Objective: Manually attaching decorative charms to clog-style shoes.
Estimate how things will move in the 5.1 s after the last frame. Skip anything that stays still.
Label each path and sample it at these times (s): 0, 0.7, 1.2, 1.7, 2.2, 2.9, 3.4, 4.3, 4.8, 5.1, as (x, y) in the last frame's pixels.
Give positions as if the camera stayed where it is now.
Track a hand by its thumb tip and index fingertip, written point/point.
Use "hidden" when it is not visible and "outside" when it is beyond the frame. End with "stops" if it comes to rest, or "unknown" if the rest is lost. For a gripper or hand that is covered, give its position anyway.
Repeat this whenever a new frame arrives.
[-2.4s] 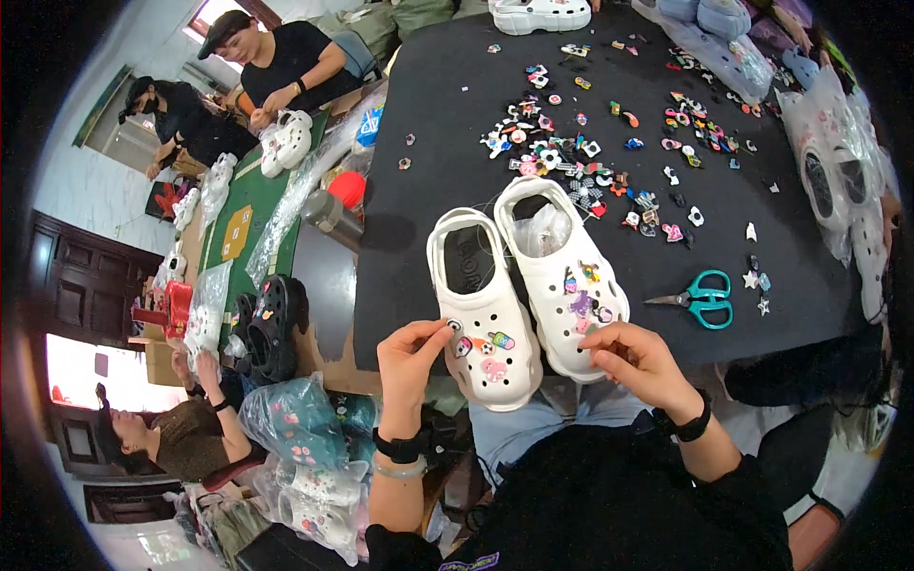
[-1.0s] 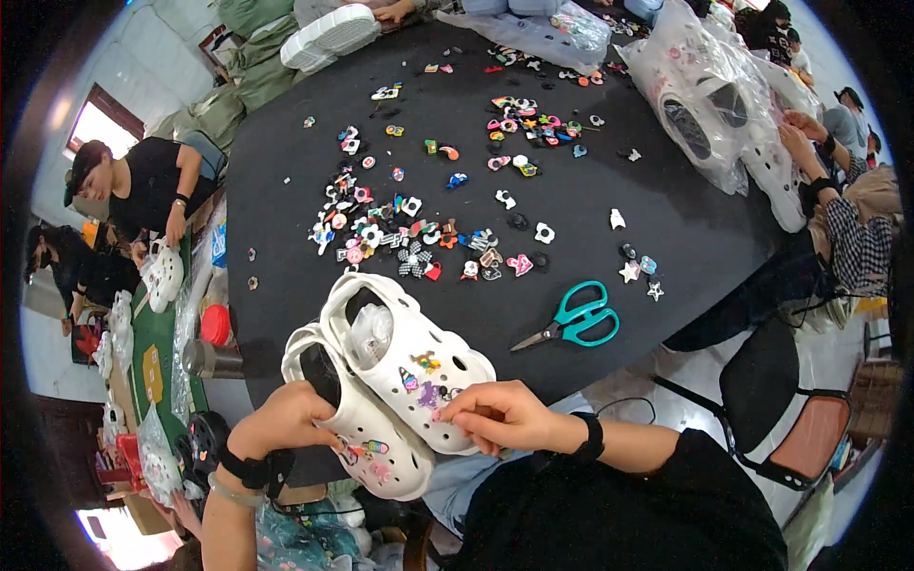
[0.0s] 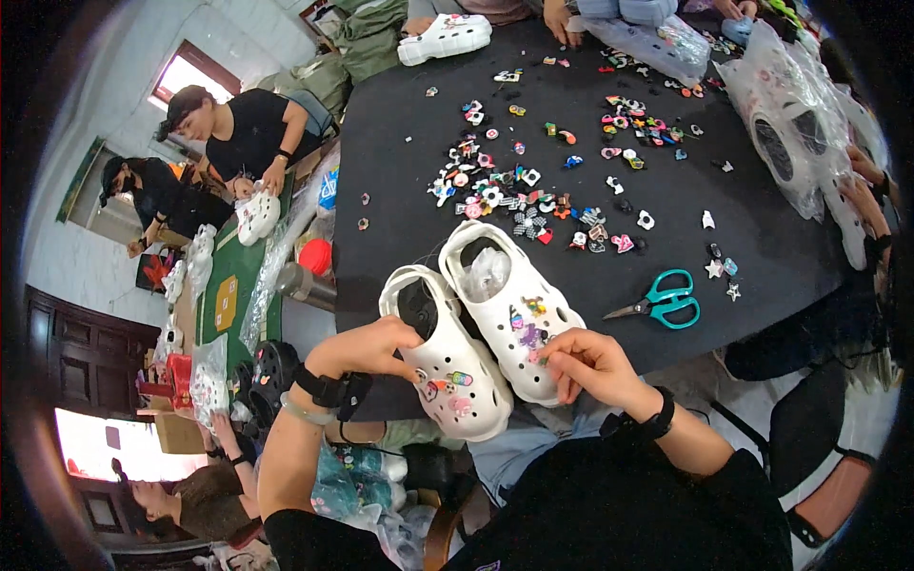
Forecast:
cream clog with pink flower charm: (448, 357) (450, 355) (449, 356) (445, 358) (450, 354) (449, 359) (441, 354) (458, 329) stops
cream clog with plastic stuffing: (514, 310) (511, 310) (513, 308) (514, 308) (513, 309) (520, 313) (444, 269) (385, 355) stops
left hand: (416, 385)/(420, 364) (433, 381)/(425, 361) (428, 383)/(419, 363) (420, 383)/(418, 367) (431, 376)/(421, 358) (434, 311)/(461, 290) (399, 321)/(392, 313) (365, 398)/(353, 369) (374, 373)/(361, 354) (386, 403)/(372, 394)
right hand: (555, 359)/(539, 357) (557, 360)/(541, 360) (555, 358)/(539, 358) (551, 362)/(535, 362) (556, 354)/(542, 357) (599, 378)/(587, 374) (624, 373)/(614, 369) (623, 361)/(615, 356) (674, 305)/(666, 281) (686, 310)/(667, 279)

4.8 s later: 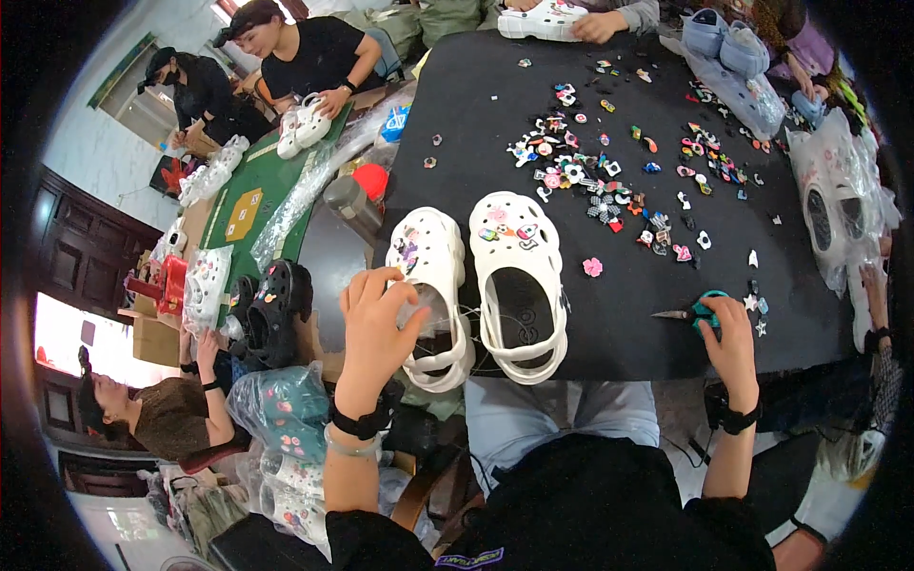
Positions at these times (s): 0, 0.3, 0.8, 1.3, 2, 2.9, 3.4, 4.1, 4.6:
teal-handled scissors: (700, 313) (701, 315) (695, 342) (543, 418) (526, 424) (690, 311) (713, 250) (686, 319) (666, 364)
left hand: (415, 311)/(410, 286) (427, 345)/(415, 331) (399, 361)/(400, 364) (390, 402)/(398, 405) (298, 441)/(308, 437) (433, 530)/(439, 529) (488, 565)/(492, 569) (434, 497)/(434, 482) (542, 319)/(546, 291)
right hand: (710, 324)/(709, 300) (719, 333)/(710, 298) (690, 355)/(696, 302) (570, 406)/(489, 418) (518, 438)/(493, 424) (686, 306)/(681, 275) (714, 239)/(701, 219) (678, 323)/(671, 290) (654, 387)/(652, 343)

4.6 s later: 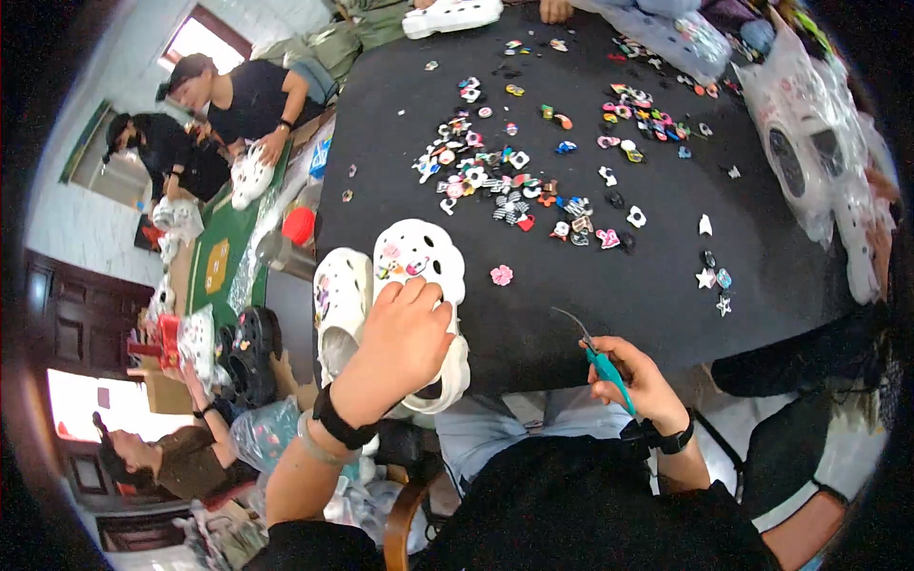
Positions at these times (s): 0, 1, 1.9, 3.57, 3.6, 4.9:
cream clog with pink flower charm: (421, 293) (415, 312) (428, 315) (518, 247) (518, 247) (443, 349)
cream clog with plastic stuffing: (341, 307) (341, 307) (341, 307) (341, 307) (341, 307) (359, 318)
teal-handled scissors: (603, 365) (546, 404) (512, 436) (660, 242) (658, 244) (626, 323)
left hand: (448, 341)/(449, 312) (425, 421)/(420, 414) (422, 442)/(434, 428) (493, 556)/(495, 555) (488, 557)/(489, 555) (394, 377)/(370, 346)
right hand: (589, 393)/(584, 344) (542, 430)/(527, 389) (498, 452)/(491, 427) (649, 228)/(642, 210) (648, 230)/(642, 211) (610, 324)/(613, 291)

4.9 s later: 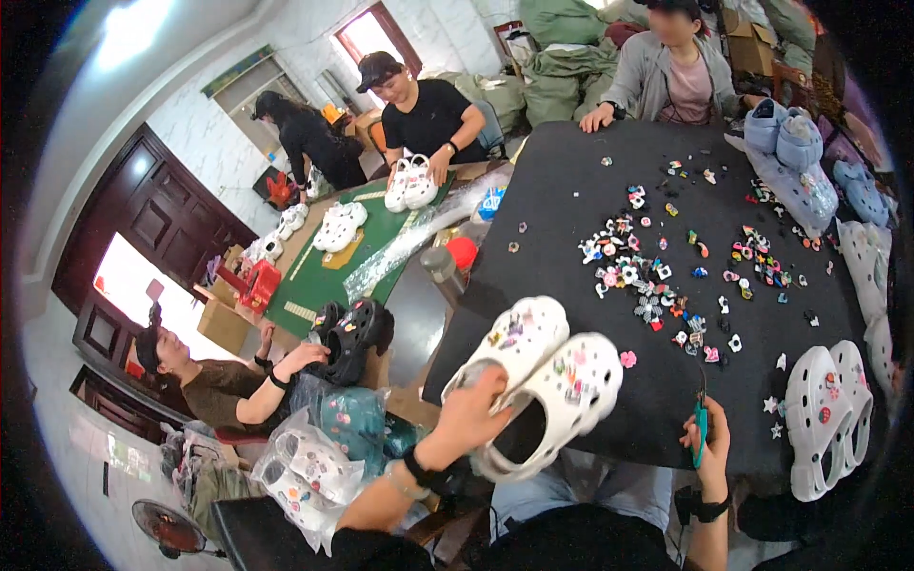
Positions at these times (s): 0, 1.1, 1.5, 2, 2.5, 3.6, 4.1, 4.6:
cream clog with pink flower charm: (554, 403) (396, 337) (386, 339) stops
cream clog with plastic stuffing: (511, 350) (355, 334) stops
teal-handled scissors: (701, 425) (720, 416) (702, 416) (702, 411) (715, 371) hidden (735, 380) (735, 380)
white clog with strawberry charm: (815, 421) (815, 421) (815, 421) (815, 421) (815, 421) (758, 419) (618, 399) (608, 365)
white clog with checkered bow charm: (853, 404) (853, 404) (853, 404) (853, 404) (853, 404) (809, 334) (622, 312) (543, 358)
left hand: (510, 409)/(502, 376) (379, 347)/(364, 339) (440, 394)/(422, 368) (560, 406)/(559, 381) (566, 401)/(562, 381) (561, 398)/(560, 375) (525, 408)/(508, 371) (534, 398)/(520, 366)
right hand: (690, 423)/(700, 397) (718, 405)/(725, 385) (695, 417)/(703, 394) (692, 427)/(722, 389) (709, 384)/(728, 371) (807, 414)/(808, 403) (555, 356)/(563, 353) (605, 433)/(631, 375)

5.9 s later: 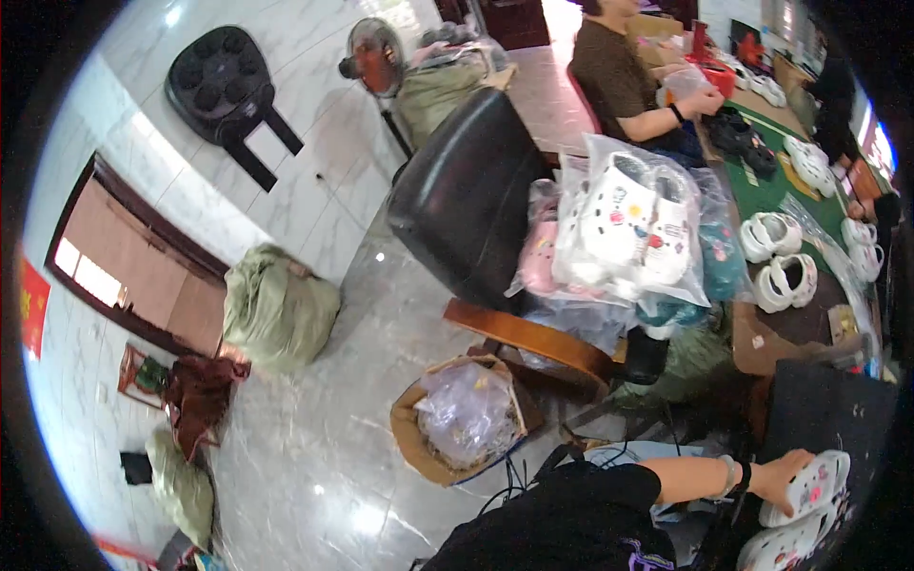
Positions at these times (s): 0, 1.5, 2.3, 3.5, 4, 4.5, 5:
white clog with strawberry charm: (785, 544) (783, 538) (776, 537) (777, 535) (780, 537) (783, 535) (792, 508)
white clog with checkered bow charm: (807, 487) (809, 486) (812, 490) (808, 486) (803, 482) (800, 482) (806, 450)
left hand: (776, 522)/(813, 454) (767, 523)/(803, 481) (773, 522)/(809, 474) (757, 520)/(804, 462) (753, 505)/(803, 449) (752, 504)/(800, 446) (762, 472)/(802, 410)
right hand: (754, 557)/(786, 566) (748, 554)/(769, 569) (739, 547)/(765, 565) (732, 545)/(763, 564) (741, 551)/(765, 570) (739, 546)/(768, 568) (744, 542)/(778, 537)

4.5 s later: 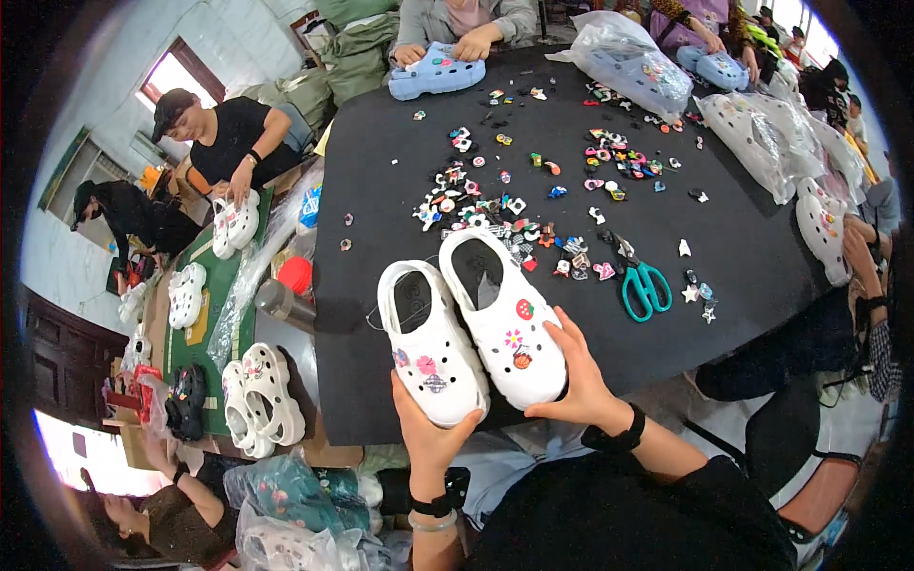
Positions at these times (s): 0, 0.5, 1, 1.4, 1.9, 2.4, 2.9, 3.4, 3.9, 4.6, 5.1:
white clog with strawberry charm: (503, 317) (465, 340) stops
white clog with checkered bow charm: (433, 344) (395, 364) stops
small brown-and-white charm: (581, 261) (581, 261) (564, 273) (507, 350) (489, 357) (492, 376) stops
left hand: (475, 412)/(395, 372) (434, 433)/(360, 389) (434, 430)/(360, 389) (477, 441)/(408, 399) (501, 428)/(441, 391) (504, 434)/(442, 392) (505, 433)/(441, 393) (501, 436)/(437, 395) (496, 431)/(430, 391) (496, 428)/(429, 390) unknown
right hand: (524, 414)/(547, 323) (515, 425)/(501, 362) (563, 281)/(558, 267) (510, 357)/(510, 353) (491, 360)/(495, 354) (498, 384)/(506, 377) (498, 386)/(508, 325) (486, 386)/(494, 304) (512, 328)/(506, 300) (544, 253)/(544, 237) (543, 257)/(541, 235)

